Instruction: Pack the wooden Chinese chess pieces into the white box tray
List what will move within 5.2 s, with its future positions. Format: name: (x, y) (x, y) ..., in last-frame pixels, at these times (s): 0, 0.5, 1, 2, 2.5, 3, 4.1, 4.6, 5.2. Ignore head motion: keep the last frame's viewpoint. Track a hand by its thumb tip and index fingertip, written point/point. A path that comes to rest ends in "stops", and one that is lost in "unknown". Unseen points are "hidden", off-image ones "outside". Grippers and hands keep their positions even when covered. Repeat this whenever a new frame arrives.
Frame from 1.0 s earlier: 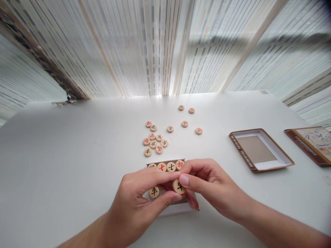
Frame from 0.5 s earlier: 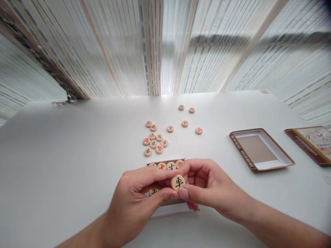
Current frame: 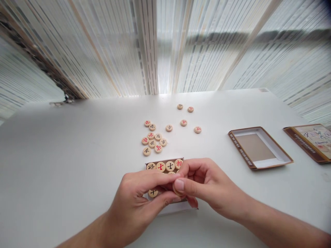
wooden chess piece with black 車 character: (178, 187) (177, 186) (178, 184) (175, 177) (175, 178) (175, 175) stops
left hand: (180, 194)/(197, 183) (180, 193)/(194, 178) (177, 192)/(187, 177) (169, 182)/(176, 175) (172, 185)/(176, 174) (173, 182)/(176, 171) (175, 179)/(181, 166) (170, 175)/(181, 172) (174, 180)/(180, 168)
right hand: (172, 197)/(181, 189) (173, 195)/(181, 189) (176, 212)/(181, 187) (178, 183)/(171, 175) (174, 189)/(172, 172) (175, 188)/(172, 170) (176, 192)/(172, 171) (176, 191)/(173, 180) (172, 193)/(169, 173)

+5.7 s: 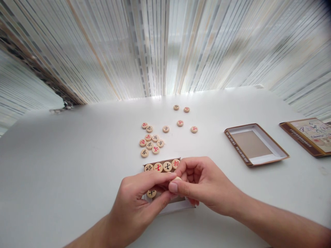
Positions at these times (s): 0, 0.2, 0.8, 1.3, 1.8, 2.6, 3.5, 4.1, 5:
wooden chess piece with black 車 character: (176, 183) (174, 184) (173, 181) (174, 182) (176, 185) (171, 178) (164, 182) (168, 182) (170, 185)
left hand: (173, 191)/(181, 179) (174, 192)/(183, 176) (171, 188)/(182, 171) (170, 188)/(182, 171) (173, 193)/(183, 178) (173, 181)/(178, 167) (168, 181)/(168, 178) (171, 188)/(170, 179) (175, 197)/(173, 182)
right hand: (164, 196)/(176, 187) (167, 187)/(178, 188) (169, 188)/(175, 184) (170, 199)/(176, 185) (169, 205)/(177, 187) (171, 177)/(166, 181) (171, 187)/(160, 177) (167, 190)/(165, 176) (170, 186)/(169, 180)

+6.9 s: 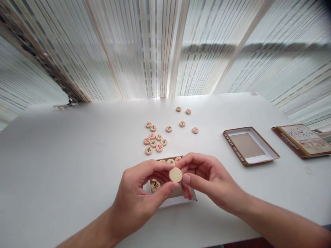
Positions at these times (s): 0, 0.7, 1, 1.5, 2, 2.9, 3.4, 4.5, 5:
wooden chess piece with black 車 character: (176, 175) (172, 177) (170, 180) (157, 190) (156, 188) stops
left hand: (177, 183)/(179, 169) (176, 174)/(187, 187) (149, 148)/(158, 153) (149, 147)/(155, 153) (150, 148)/(156, 153) (147, 146)/(152, 149) (145, 143)/(149, 147) (144, 143)/(145, 144) (145, 144)/(146, 146)
right hand: (179, 179)/(175, 173) (176, 180)/(168, 170) (173, 184)/(165, 177) (159, 193)/(157, 190) (158, 191)/(157, 193) (190, 148)/(194, 158) (186, 147)/(191, 158) (185, 147)/(186, 156) (183, 148)/(185, 158)

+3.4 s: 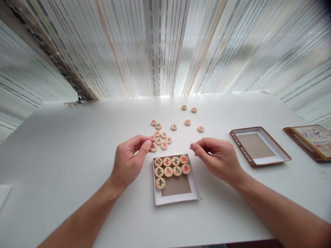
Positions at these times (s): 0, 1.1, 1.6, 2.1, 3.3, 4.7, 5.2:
wooden chess piece with red 炮 character: (153, 138) (153, 138) (153, 138) (153, 138) (153, 137) (180, 170) (185, 176)
left hand: (151, 140)/(155, 145) (150, 141)/(150, 141) (151, 142)/(151, 144) (152, 143)/(153, 144) (154, 140)/(154, 136) (183, 171)/(185, 163) (188, 177)/(193, 171)
right hand: (192, 145)/(196, 157) (190, 145)/(192, 154) (188, 146)/(191, 156) (187, 149)/(190, 159) (187, 151)/(189, 160) (181, 173)/(183, 187) (178, 179)/(192, 190)

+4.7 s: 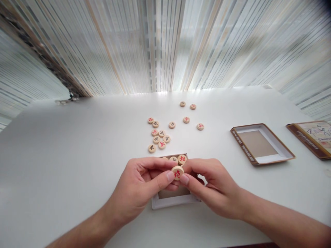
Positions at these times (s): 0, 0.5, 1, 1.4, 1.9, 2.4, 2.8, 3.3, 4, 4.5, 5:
wooden chess piece with red 炮 character: (177, 173) (183, 180) (182, 180) (182, 175) (182, 178) (182, 180) (182, 178) (182, 174) (185, 184) (188, 185) (186, 182)
left hand: (181, 174)/(183, 165) (186, 180)/(192, 173) (185, 178)/(190, 171) (184, 181)/(188, 167) (183, 179)/(188, 175) (183, 182)/(190, 183) (182, 177)/(188, 171) (191, 184)/(192, 159) (186, 192)/(197, 176) (183, 190)/(197, 177) (184, 190)/(196, 174)
right hand: (178, 176)/(181, 190) (175, 182)/(190, 194) (181, 178)/(188, 193) (179, 182)/(189, 190) (181, 182)/(193, 194) (181, 181)/(196, 196) (181, 176)/(183, 180) (178, 193)/(183, 172) (181, 185)/(187, 182) (181, 201)/(188, 185) (186, 177)/(187, 186)

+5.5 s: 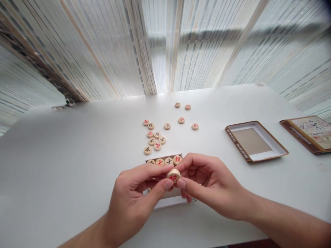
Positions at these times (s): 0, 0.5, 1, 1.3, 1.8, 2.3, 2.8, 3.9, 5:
wooden chess piece with red 炮 character: (174, 176) (173, 175) (173, 173) (172, 171) (173, 173) (175, 174) (178, 180) (179, 182) (181, 183)
left hand: (172, 181)/(179, 169) (173, 180)/(175, 169) (172, 181)/(175, 167) (172, 179)/(175, 165) (174, 175)/(178, 167) (175, 182)/(181, 165) (175, 185)/(189, 175) stops
right hand: (171, 192)/(173, 181) (176, 184)/(171, 173) (175, 182)/(167, 164) (175, 183)/(171, 164) (177, 182)/(174, 173) (173, 181)/(176, 174) (171, 191)/(181, 180) (175, 196)/(184, 184) (175, 183)/(185, 184)

